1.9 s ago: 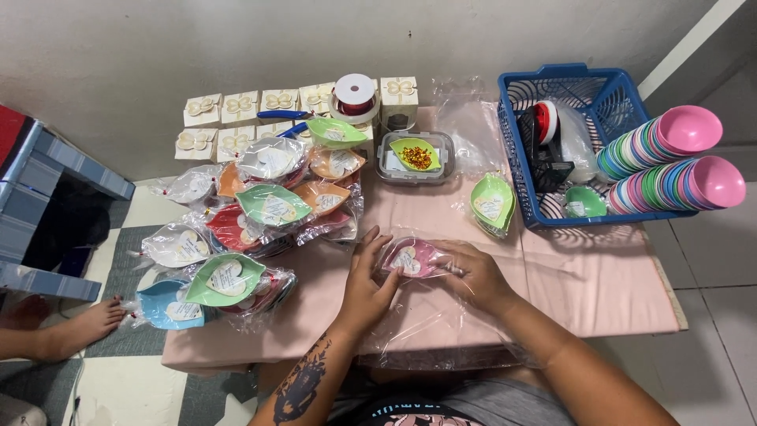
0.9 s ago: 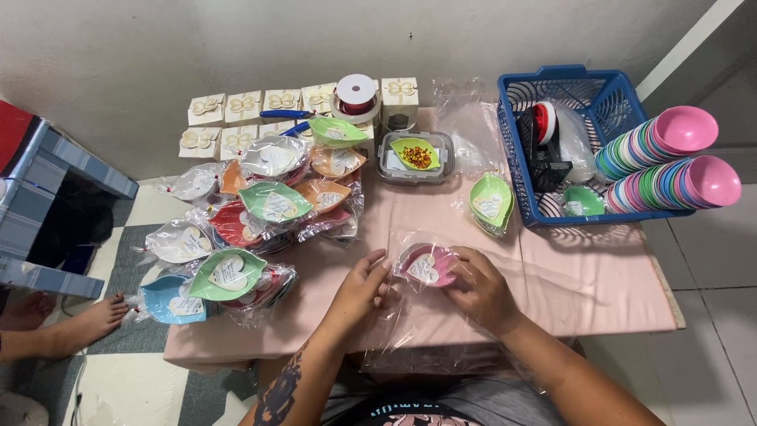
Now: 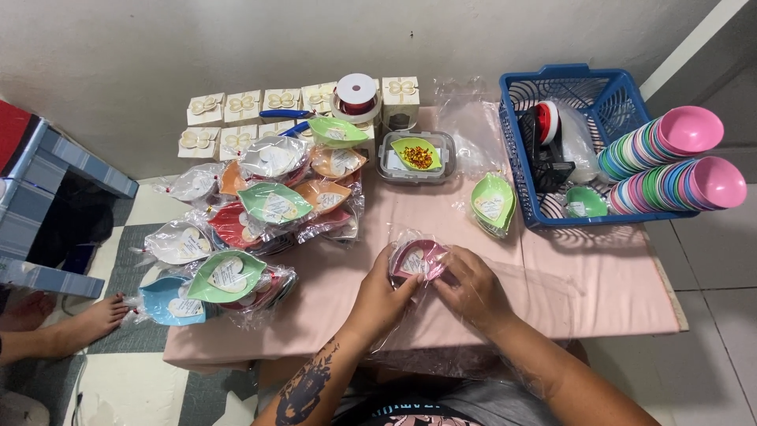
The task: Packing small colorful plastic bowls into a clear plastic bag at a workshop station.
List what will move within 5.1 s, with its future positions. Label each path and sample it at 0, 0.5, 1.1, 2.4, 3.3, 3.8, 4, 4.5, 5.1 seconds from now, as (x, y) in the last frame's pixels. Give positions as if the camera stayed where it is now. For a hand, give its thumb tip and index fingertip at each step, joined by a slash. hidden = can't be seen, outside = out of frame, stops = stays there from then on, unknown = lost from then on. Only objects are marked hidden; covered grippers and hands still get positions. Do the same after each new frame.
pink leaf-shaped bowl: (419, 262) (418, 255) (417, 257) (417, 249) (414, 253) (416, 251) (416, 253) (420, 247) (416, 244)
left hand: (431, 280)/(399, 247) (407, 291)/(383, 245) (404, 294)/(389, 248) (399, 291)/(386, 250) (399, 304)/(406, 263) (400, 286)/(376, 243) (401, 262)/(382, 232) (406, 261)/(405, 229) (409, 261)/(401, 228)
right hand: (434, 280)/(442, 259) (427, 278)/(436, 256) (434, 280)/(432, 267) (435, 268)/(436, 248) (424, 277)/(426, 252) (424, 273)/(426, 242) (429, 274)/(435, 245) (429, 268)/(431, 246) (459, 273)/(460, 262)

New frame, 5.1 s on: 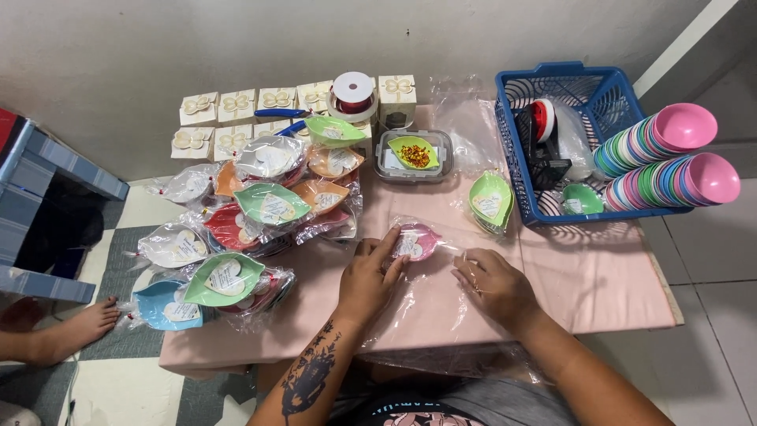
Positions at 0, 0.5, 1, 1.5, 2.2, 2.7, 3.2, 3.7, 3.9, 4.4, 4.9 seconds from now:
large clear plastic bag: (444, 298) (445, 300) (446, 298) (448, 295) (463, 302) (468, 300) (466, 300) (465, 297) (466, 296) (465, 300) (467, 302)
light green leaf-shaped bowl: (490, 199) (490, 199) (490, 199) (490, 199) (490, 199) (490, 199) (490, 199) (491, 210) (490, 211) (566, 210) (598, 317)
left hand: (407, 260)/(399, 226) (407, 262)/(399, 228) (407, 264)/(408, 233) (403, 266)/(414, 238) (405, 265)/(407, 239) (405, 266)/(411, 238) (406, 266)/(412, 238) (407, 265)/(412, 238) (406, 264)/(412, 237) stops
right hand: (458, 271)/(459, 261) (425, 282)/(418, 269) (417, 284)/(412, 268) (434, 275)/(426, 244) (582, 278)/(566, 265) (527, 194)/(492, 183) (521, 213)/(476, 183) (512, 230)/(470, 191) (506, 232)/(479, 191) (553, 231)/(557, 200) (593, 339)/(584, 320)

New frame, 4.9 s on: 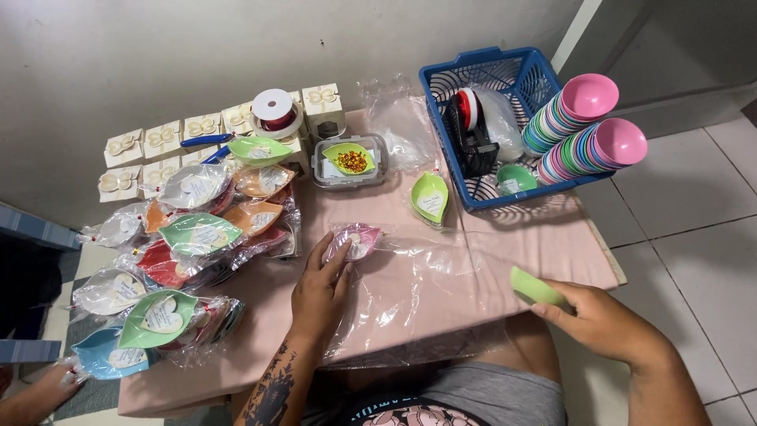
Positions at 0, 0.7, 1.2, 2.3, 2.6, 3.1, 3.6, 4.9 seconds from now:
large clear plastic bag: (419, 296) (408, 300) (399, 298) (396, 294) (393, 295) (391, 294) (393, 292) (404, 292)
light green leaf-shaped bowl: (536, 289) (386, 277) (363, 285) (345, 283) (342, 281) (341, 283) (343, 281) (349, 279)
left hand: (351, 269)/(351, 243) (348, 270)/(349, 240) (365, 294)/(346, 240) (369, 300)/(348, 246) (365, 296)/(339, 241) (366, 296)/(353, 246) stops
right hand: (540, 311)/(534, 293) (420, 294)/(408, 269) (405, 294)/(406, 278) (382, 284)/(383, 271) (385, 277)/(382, 264) (379, 262)/(371, 240) (377, 268)/(371, 247) (429, 267)/(422, 255)

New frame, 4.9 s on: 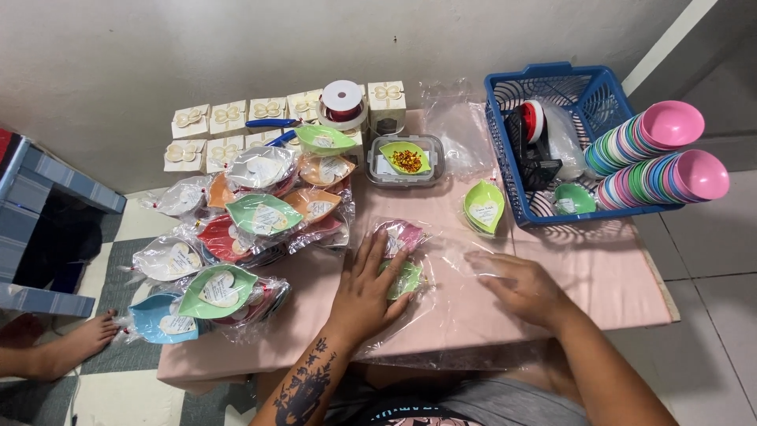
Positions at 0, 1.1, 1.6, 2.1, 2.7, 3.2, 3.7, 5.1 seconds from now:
pink leaf-shaped bowl: (400, 237) (410, 232) (413, 236) (414, 241) (412, 241) (405, 241) (400, 239) (398, 237)
lime green leaf-shaped bowl: (484, 206) (485, 208) (526, 181) (587, 286) (445, 280) (431, 277) (414, 277) (403, 277)
left hand: (412, 295)/(407, 249) (413, 296)/(409, 248) (410, 295)/(406, 249) (409, 295)/(404, 249) (410, 297)/(400, 245) (410, 304)/(398, 244) (414, 303)/(398, 244) (390, 285)/(389, 242)
right hand: (477, 277)/(470, 264) (484, 183)/(480, 187) (569, 172)/(566, 160) (643, 295)/(642, 278) (485, 281)/(471, 278) (465, 278)/(453, 278) (439, 299)/(432, 268) (416, 293)/(404, 278)

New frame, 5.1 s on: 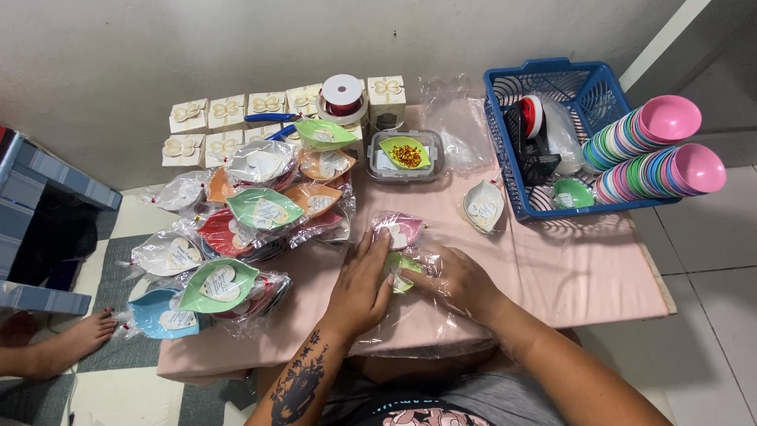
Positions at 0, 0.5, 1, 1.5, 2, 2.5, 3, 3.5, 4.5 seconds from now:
large clear plastic bag: (435, 293) (435, 294) (438, 293) (434, 291) (436, 291) (437, 292) (436, 290) (456, 293) (463, 291)
left hand: (390, 279)/(389, 235) (394, 278)/(391, 235) (379, 302)/(362, 266) (376, 308)/(365, 274) (381, 310)/(371, 265) (383, 312)/(376, 265) (384, 319)/(384, 273) stops
right hand: (415, 286)/(404, 271) (414, 272)/(393, 273) (413, 286)/(396, 271) (415, 287)/(397, 265) (417, 288)/(405, 264) (422, 290)/(421, 270) (420, 285)/(412, 264) (504, 281)/(494, 274) (485, 186)/(485, 186)

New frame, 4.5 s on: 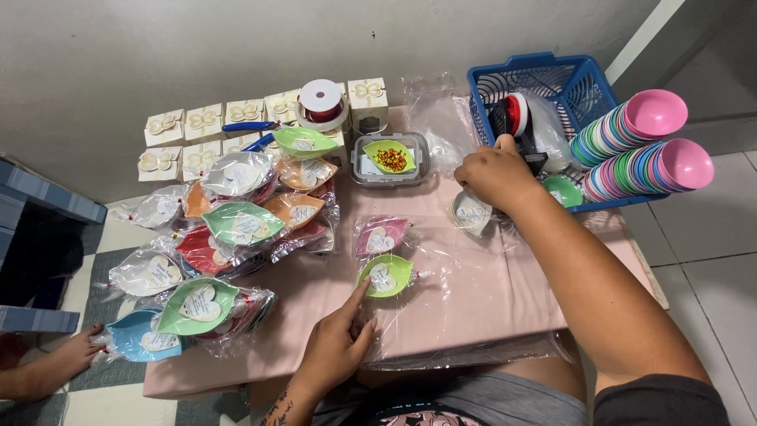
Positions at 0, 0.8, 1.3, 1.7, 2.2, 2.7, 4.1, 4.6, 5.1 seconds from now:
large clear plastic bag: (450, 296) (450, 298) (452, 304) (449, 306) (432, 306) (426, 301) stops
white leaf-shaped bowl: (471, 211) (467, 173) (586, 264) (463, 297) (410, 320) (397, 334) (376, 316) (380, 317) (381, 319)
left hand: (371, 328)/(368, 277) (370, 329)/(365, 277) (369, 330)/(363, 277) (371, 334)/(365, 281) (379, 339)/(365, 282) (382, 349)/(360, 280) (374, 349)/(349, 280) (374, 361)/(358, 289) (375, 348)/(357, 290)
right hand: (470, 187)/(469, 186) (499, 152)/(500, 147) (628, 260)/(633, 258) (490, 291)/(484, 277) (446, 343)/(427, 311) (428, 340)/(424, 321) (441, 317)/(402, 319) (408, 330)/(412, 315) (427, 295)/(421, 261)

